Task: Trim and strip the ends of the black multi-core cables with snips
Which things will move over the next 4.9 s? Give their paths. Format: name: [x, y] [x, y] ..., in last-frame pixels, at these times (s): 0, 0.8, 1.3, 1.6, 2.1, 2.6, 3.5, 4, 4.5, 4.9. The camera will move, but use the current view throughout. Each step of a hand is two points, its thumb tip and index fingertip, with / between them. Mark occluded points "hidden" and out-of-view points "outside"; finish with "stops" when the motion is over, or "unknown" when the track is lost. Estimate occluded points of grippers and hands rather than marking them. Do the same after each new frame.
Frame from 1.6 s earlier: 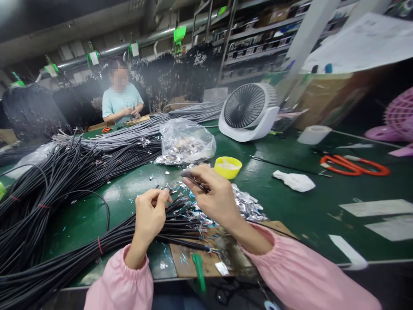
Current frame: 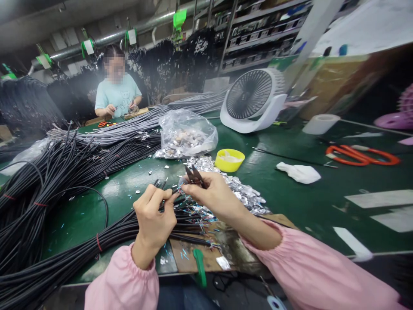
small dark snips: [196, 178] [203, 182] [198, 173] [197, 171] [202, 177] [199, 180] [200, 184] [200, 190] [205, 184] [200, 184]
small bunch of black cables: [164, 200] [161, 195] [165, 198] [166, 199] [162, 195] stops
right hand: [182, 186]/[185, 189] [181, 184]/[182, 189] [183, 185]/[183, 184] [186, 186]/[186, 185] [182, 183]/[180, 182] [181, 186]/[178, 185] [183, 186]/[183, 192] [185, 184]/[184, 192] [186, 180]/[188, 192] [183, 185]/[185, 196]

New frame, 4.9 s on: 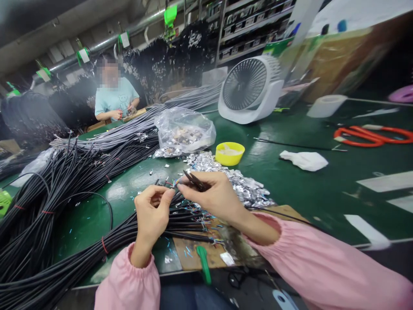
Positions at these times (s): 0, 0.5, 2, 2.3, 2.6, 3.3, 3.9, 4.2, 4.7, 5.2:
small dark snips: [196, 182] [195, 182] [188, 177] [192, 175] [189, 180] [195, 177] [198, 181] [197, 182] [195, 189] [195, 187]
small bunch of black cables: [161, 195] [161, 196] [161, 191] [167, 186] [162, 181] [165, 187] [165, 190] [162, 188] [164, 191] [162, 188]
left hand: [173, 189]/[173, 195] [172, 190]/[170, 198] [162, 197]/[166, 197] [169, 191]/[167, 187] [167, 182]/[169, 184] [173, 185]/[174, 178] [171, 184]/[177, 190] [171, 185]/[173, 187] [171, 187]/[172, 191] [165, 183]/[171, 199]
right hand: [179, 185]/[182, 195] [181, 184]/[178, 190] [172, 173]/[184, 186] [177, 172]/[188, 185] [178, 180]/[185, 188] [179, 176]/[176, 180] [180, 179]/[176, 182] [181, 179]/[173, 180] [181, 182]/[173, 185] [181, 183]/[169, 180]

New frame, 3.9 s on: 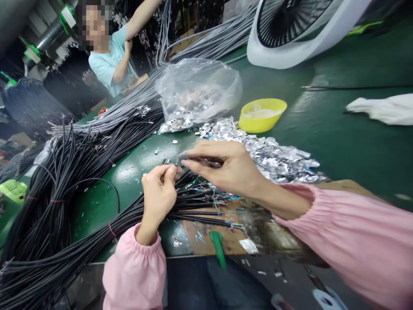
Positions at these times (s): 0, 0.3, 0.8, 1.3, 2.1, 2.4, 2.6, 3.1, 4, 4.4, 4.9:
small dark snips: [208, 160] [206, 162] [204, 171] [204, 169] [196, 168] [200, 169] [201, 169] [198, 165] [194, 180] [183, 152] [189, 140]
small bunch of black cables: [168, 173] [164, 172] [167, 175] [163, 172] [158, 172] [161, 173] [161, 172] [157, 173] [178, 185] [156, 173] [151, 172]
left hand: [174, 165]/[183, 171] [175, 167]/[177, 169] [175, 170]/[176, 174] [166, 166]/[175, 183] [164, 162]/[166, 183] [164, 165]/[173, 180] [167, 166]/[176, 174] [160, 167]/[166, 186] [184, 186]/[182, 200] [162, 173]/[169, 176] [157, 165]/[165, 166]
right hand: [185, 160]/[179, 164] [185, 160]/[176, 161] [185, 164]/[176, 168] [185, 165]/[171, 163] [175, 168]/[167, 164] [176, 168]/[170, 167] [177, 167]/[171, 163] [178, 167]/[170, 158] [202, 188]/[200, 195] [172, 169]/[176, 173] [165, 145]/[181, 160]

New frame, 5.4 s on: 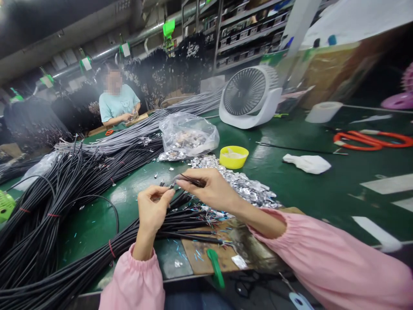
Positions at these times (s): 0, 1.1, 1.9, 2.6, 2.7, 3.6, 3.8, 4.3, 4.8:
small dark snips: [193, 181] [192, 179] [196, 181] [196, 188] [197, 188] [197, 188] [198, 188] [197, 188] [190, 176]
left hand: [175, 191]/[174, 195] [166, 190]/[168, 195] [170, 193]/[176, 201] [162, 191]/[167, 194] [164, 192]/[168, 194] [164, 191]/[168, 195] [165, 191]/[169, 195] [163, 187]/[172, 198] [173, 191]/[179, 197]
right hand: [177, 181]/[177, 188] [178, 178]/[170, 176] [179, 180]/[190, 194] [176, 184]/[172, 193] [176, 184]/[174, 196] [176, 183]/[173, 193] [175, 183]/[174, 194] [177, 183]/[172, 189] [176, 180]/[183, 190]

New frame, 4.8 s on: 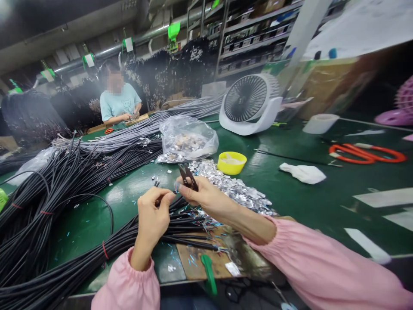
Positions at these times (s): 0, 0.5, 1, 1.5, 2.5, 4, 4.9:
small dark snips: [188, 179] [215, 159] [195, 185] [192, 194] [194, 186] [196, 194] [196, 188]
left hand: [169, 194]/[175, 200] [167, 190]/[171, 205] [168, 191]/[172, 195] [169, 192]/[170, 195] [166, 195]/[167, 204] [166, 193]/[163, 197] [172, 196]/[170, 201]
right hand: [174, 182]/[181, 193] [196, 161]/[198, 168] [179, 183]/[180, 192] [179, 189]/[176, 193] [175, 188]/[185, 203] [177, 187]/[168, 191] [181, 189]/[189, 201]

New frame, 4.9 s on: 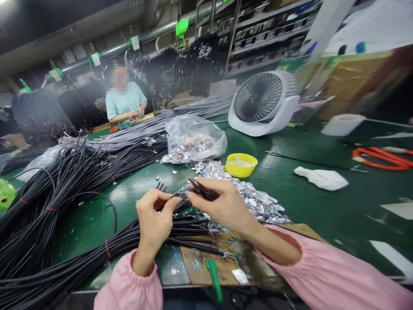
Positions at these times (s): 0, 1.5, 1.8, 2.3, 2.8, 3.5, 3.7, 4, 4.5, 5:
small dark snips: [203, 190] [231, 161] [203, 185] [201, 197] [207, 185] [204, 179] [206, 179] [212, 174] [197, 188] [195, 181]
small bunch of black cables: [164, 201] [165, 200] [162, 199] [164, 200] [165, 202] [166, 201] [167, 200] [159, 196] [162, 196] [158, 189]
left hand: [177, 197]/[175, 202] [173, 195]/[172, 203] [171, 194]/[169, 202] [174, 193]/[174, 202] [174, 194]/[173, 203] [178, 196]/[177, 204] [178, 195]/[174, 204] [169, 189]/[171, 199] [162, 200]/[164, 195] [162, 187]/[163, 184]
right hand: [186, 191]/[194, 202] [197, 164]/[204, 179] [183, 189]/[184, 194] [188, 193]/[181, 196] [183, 189]/[185, 195] [180, 191]/[175, 180] [180, 198]/[180, 183] [188, 174]/[182, 172] [192, 188]/[184, 190] [183, 179]/[178, 181]

